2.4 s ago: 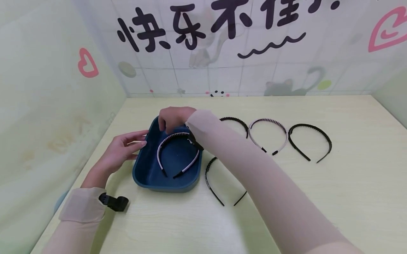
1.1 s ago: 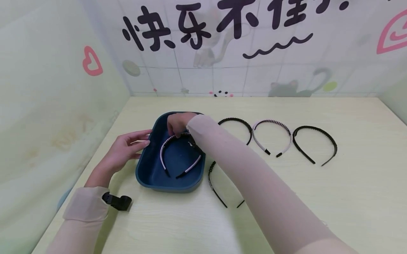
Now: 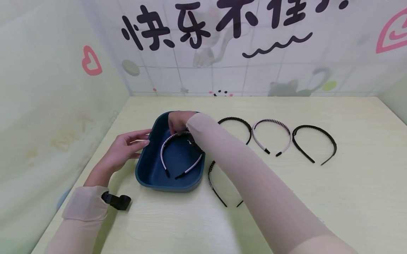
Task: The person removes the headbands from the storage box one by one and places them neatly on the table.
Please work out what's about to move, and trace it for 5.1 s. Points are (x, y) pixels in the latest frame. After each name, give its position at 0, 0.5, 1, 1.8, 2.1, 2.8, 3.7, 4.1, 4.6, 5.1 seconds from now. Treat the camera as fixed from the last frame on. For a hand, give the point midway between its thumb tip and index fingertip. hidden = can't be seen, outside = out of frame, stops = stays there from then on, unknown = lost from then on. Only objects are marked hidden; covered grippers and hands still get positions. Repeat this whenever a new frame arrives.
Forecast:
lilac toothed headband with black tips: (181, 153) (180, 151) (180, 150) (178, 149) (181, 149) (191, 147) (204, 150) (214, 152) (226, 155) (238, 159)
right hand: (170, 134) (169, 131) (167, 129) (162, 128) (165, 128) (174, 127) (183, 130) (191, 132) (202, 134) (214, 138)

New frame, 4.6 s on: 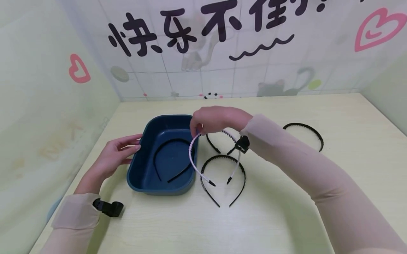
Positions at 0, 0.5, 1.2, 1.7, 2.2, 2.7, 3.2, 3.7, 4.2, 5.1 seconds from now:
lilac toothed headband with black tips: (215, 155) (227, 159) (247, 166) (257, 171) (264, 176) (270, 179) (272, 181) stops
right hand: (192, 136) (204, 139) (223, 144) (232, 150) (239, 155) (246, 158) (248, 160) stops

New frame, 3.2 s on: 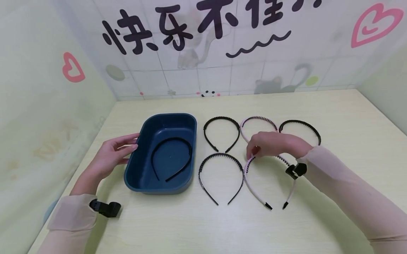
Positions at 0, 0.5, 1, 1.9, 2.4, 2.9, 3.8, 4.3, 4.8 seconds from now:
right hand: (246, 158) (247, 158) (247, 158) (247, 158) (243, 154) (233, 148) (211, 146) (197, 143) (181, 142)

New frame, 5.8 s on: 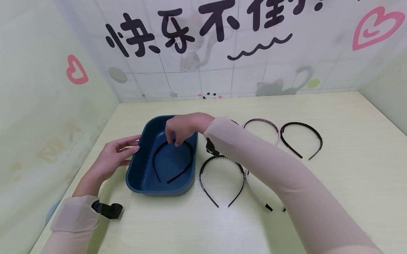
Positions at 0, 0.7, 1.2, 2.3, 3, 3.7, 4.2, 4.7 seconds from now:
right hand: (166, 144) (160, 143) (153, 144) (155, 142) (158, 144) (158, 143) (157, 142) (155, 140)

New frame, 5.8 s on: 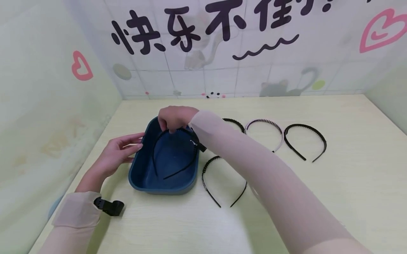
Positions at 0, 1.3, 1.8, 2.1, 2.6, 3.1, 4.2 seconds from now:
black toothed headband: (176, 153) (187, 150) (198, 148) (206, 146) (219, 145) (228, 146) (257, 153)
right hand: (161, 131) (170, 125) (180, 126) (188, 125) (199, 123) (209, 125) (237, 132)

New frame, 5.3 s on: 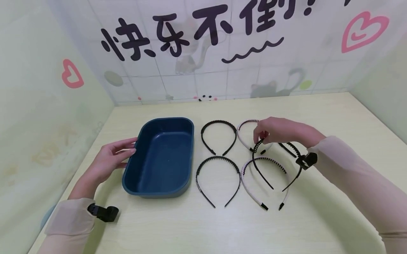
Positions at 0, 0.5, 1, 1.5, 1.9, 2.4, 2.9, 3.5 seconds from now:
black toothed headband: (277, 163) (292, 167) (301, 170) (311, 176) (315, 181) (317, 183) stops
right hand: (253, 144) (265, 146) (274, 150) (284, 155) (289, 158) (291, 162) stops

